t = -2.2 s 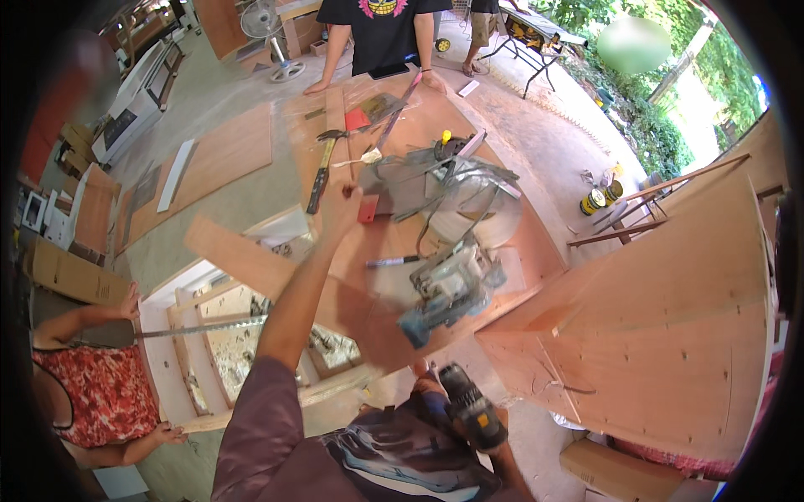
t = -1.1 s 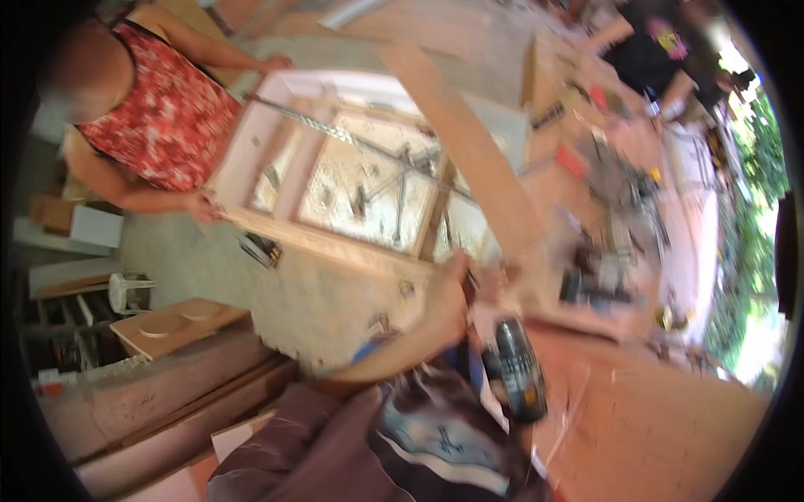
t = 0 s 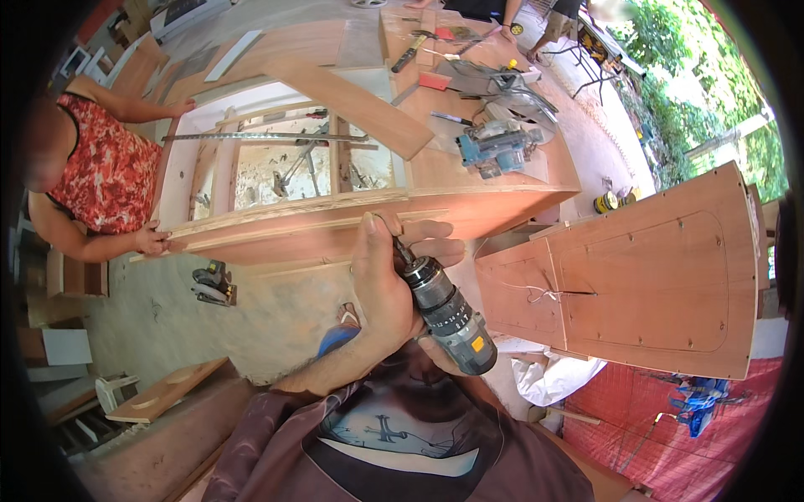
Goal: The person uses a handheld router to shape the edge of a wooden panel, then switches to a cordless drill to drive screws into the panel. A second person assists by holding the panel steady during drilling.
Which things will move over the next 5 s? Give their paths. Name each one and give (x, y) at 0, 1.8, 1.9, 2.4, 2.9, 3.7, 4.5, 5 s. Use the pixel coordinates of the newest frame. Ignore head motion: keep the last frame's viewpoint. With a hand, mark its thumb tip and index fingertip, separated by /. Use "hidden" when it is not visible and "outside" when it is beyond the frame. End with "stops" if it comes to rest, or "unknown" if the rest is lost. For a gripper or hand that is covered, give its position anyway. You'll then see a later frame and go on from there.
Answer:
grey and yellow cordless drill: (450, 316) (451, 346) (448, 347) (441, 341) (440, 341) (434, 326) (457, 322) (452, 352)
metal screwdriver bit: (398, 247) hidden hidden hidden hidden (403, 252) (431, 285) (436, 311)
left hand: (366, 218)/(399, 229) (440, 265)/(454, 286) (438, 266)/(452, 287) (429, 258)/(455, 279) (421, 260)/(443, 279) (446, 265)/(441, 274) (395, 340)/(384, 338) (380, 370)/(377, 371)
right hand: (412, 340)/(428, 322) (426, 330)/(433, 317) (424, 328)/(429, 316) (421, 324)/(423, 313) (422, 321)/(426, 308) (422, 326)/(431, 309) (447, 337)/(463, 324) (439, 364)/(455, 356)

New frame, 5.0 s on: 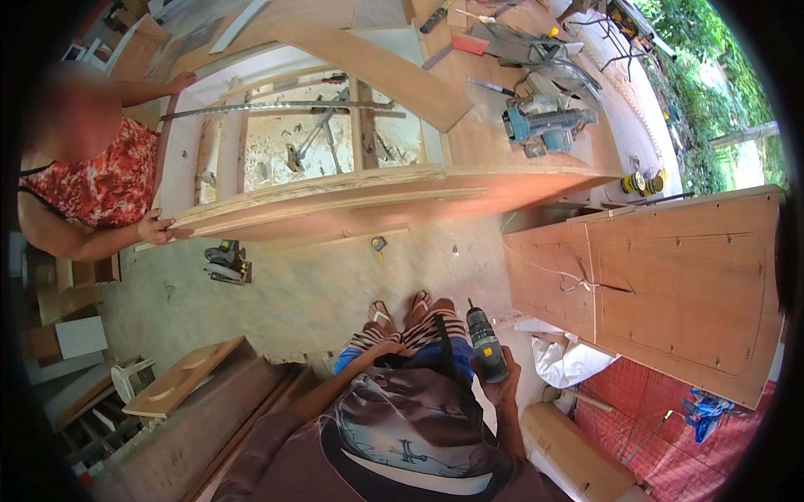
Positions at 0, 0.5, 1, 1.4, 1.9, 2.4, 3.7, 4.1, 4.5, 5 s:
grey and yellow cordless drill: (486, 348) (467, 289) (435, 263) (453, 252) (451, 235) (451, 238) (446, 237) (448, 234) (453, 236) (461, 277)
metal screwdriver bit: (471, 302) (450, 253) (417, 231) (440, 213) (440, 197) (440, 197) (438, 197) (439, 197) (440, 198) (452, 245)
left hand: (406, 359)/(402, 358) (355, 196)/(350, 185) (354, 166)/(346, 161) (394, 185)/(402, 159) (402, 186)/(415, 156) (404, 188)/(418, 160) (404, 190)/(416, 160) (405, 187)/(415, 156) (407, 187)/(416, 155) (450, 286)/(452, 266)
right hand: (472, 360)/(488, 352) (457, 302)/(463, 293) (427, 272)/(434, 265) (439, 259)/(445, 254) (434, 243)/(440, 237) (444, 248)/(453, 235) (430, 245)/(434, 240) (433, 243)/(438, 236) (438, 243)/(444, 239) (442, 287)/(450, 264)

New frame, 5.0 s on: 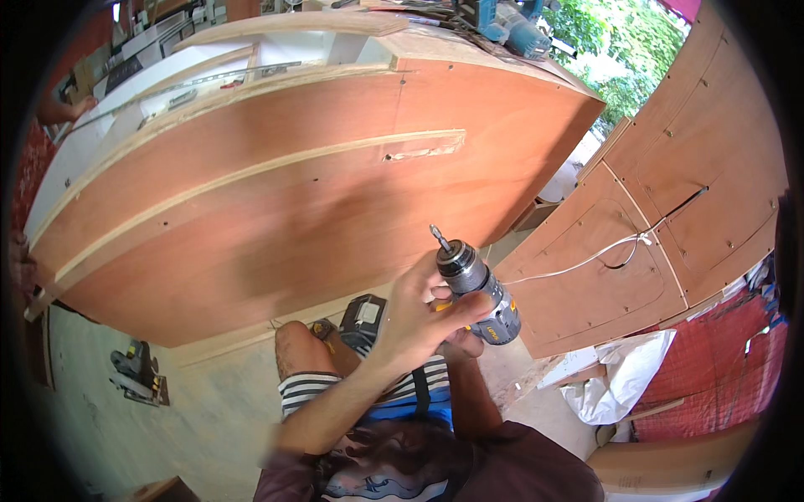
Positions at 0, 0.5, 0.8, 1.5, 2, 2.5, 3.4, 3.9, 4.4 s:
grey and yellow cordless drill: (479, 296) (460, 335) (457, 335) (425, 385) (388, 364) (377, 294) (227, 307) (223, 305) (200, 320)
metal screwdriver bit: (440, 238) (427, 268) (426, 264) hidden hidden (316, 240) (198, 230) stops
left hand: (480, 288)/(461, 258) (486, 291)/(475, 297) (476, 295)/(471, 300) (358, 418)/(360, 393) (334, 348)/(338, 331) (225, 225)/(201, 171) (121, 165)/(101, 158) (123, 167)/(101, 165) (121, 167)/(102, 158)
right hand: (449, 329)/(448, 280) (429, 336)/(437, 303) (417, 340)/(427, 310) (427, 372)/(411, 350) (371, 385)/(380, 351) (355, 328)/(372, 289) (221, 329)/(226, 300) (205, 328)/(213, 308) (177, 333)/(190, 318)

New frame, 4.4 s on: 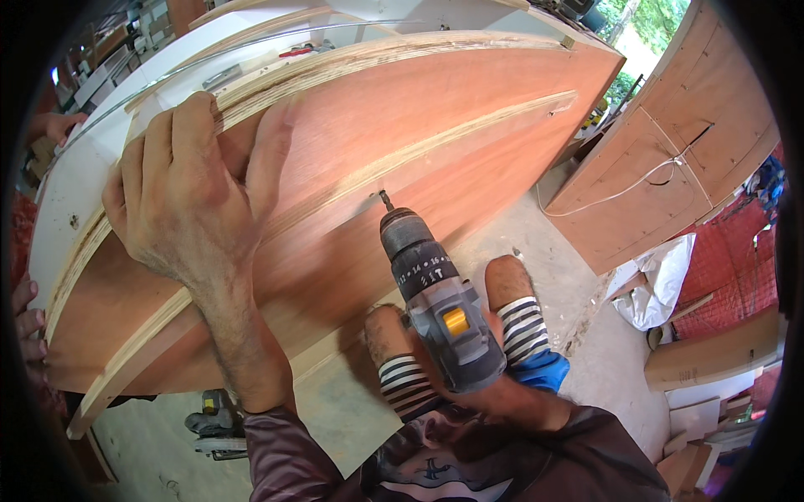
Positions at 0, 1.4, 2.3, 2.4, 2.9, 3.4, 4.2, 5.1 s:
grey and yellow cordless drill: (442, 307) (444, 300) (529, 266) (557, 224) (571, 179) (575, 181) (584, 189) (582, 187)
metal screwdriver bit: (387, 201) (386, 211) (498, 144) (506, 139) (537, 122) (536, 123) (537, 129) (544, 129)
long narrow plywood strip: (295, 226) (295, 226) (295, 226) (295, 226) (510, 126) (513, 123) (506, 122) (507, 129)
left hand: (273, 112)/(210, 104) (362, 205)/(390, 175) (368, 194)/(379, 153) (401, 184)/(418, 139) (501, 123)/(516, 103) stops
right hand: (405, 342)/(420, 314) (419, 335)/(425, 304) (517, 298)/(515, 272) (543, 251)/(541, 237) (556, 202)/(557, 187) (559, 202)/(556, 187) (569, 212)/(563, 200) (570, 210)/(569, 198)

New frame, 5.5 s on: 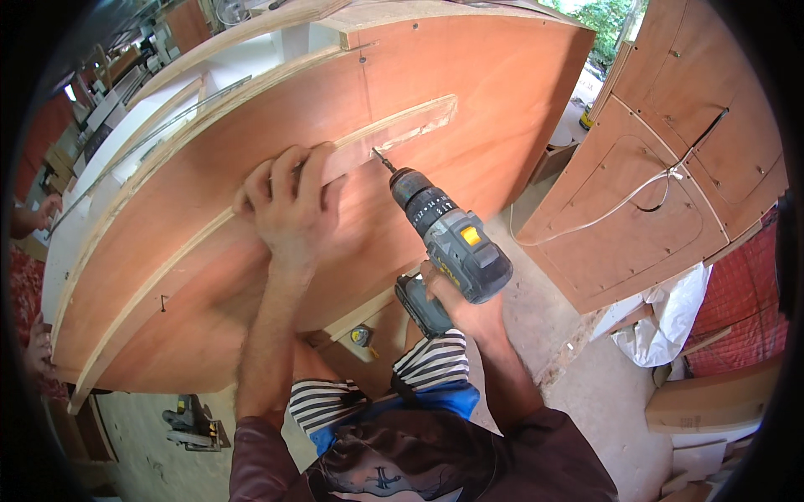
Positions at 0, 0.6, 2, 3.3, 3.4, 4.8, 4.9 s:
grey and yellow cordless drill: (455, 241) (456, 259) (471, 247) (472, 234) (472, 234) (480, 238) (481, 239)
metal screwdriver bit: (387, 164) (398, 178) (398, 173) (393, 156) (393, 155) (398, 162) (399, 162)
long narrow plywood strip: (236, 220) (253, 209) (263, 205) (236, 217) stops
left hand: (331, 175)/(333, 154) (386, 160)/(386, 163) (375, 162)/(380, 146) (311, 182)/(311, 152) (311, 182)/(310, 152) (304, 189)/(310, 156) (304, 189)/(310, 156)
right hand: (429, 278)/(429, 255) (430, 284)/(438, 257) (444, 285)/(441, 271) (446, 272)/(442, 242) (445, 272)/(442, 242) (449, 280)/(449, 249) (448, 281)/(448, 250)

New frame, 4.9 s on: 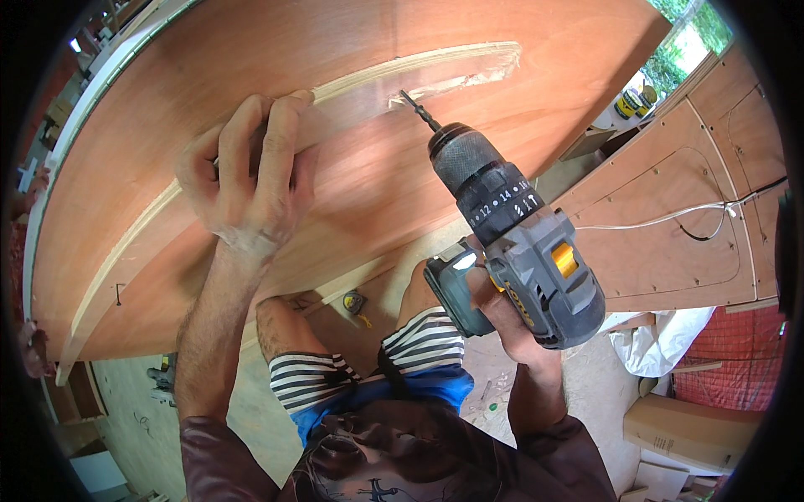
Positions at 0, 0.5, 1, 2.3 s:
grey and yellow cordless drill: (525, 246) (518, 246) (515, 244) (506, 341)
metal screwdriver bit: (427, 118) (426, 115) (420, 110) (442, 233)
long narrow plywood strip: (195, 188) (192, 190) (193, 191) (285, 134)
left hand: (288, 144)/(296, 98) (285, 142)/(299, 97) (288, 140)/(298, 97) (322, 145)/(303, 115)
right hand: (471, 293)/(480, 253) (465, 300)/(475, 262) (463, 293)/(474, 268) (463, 341)/(482, 319)

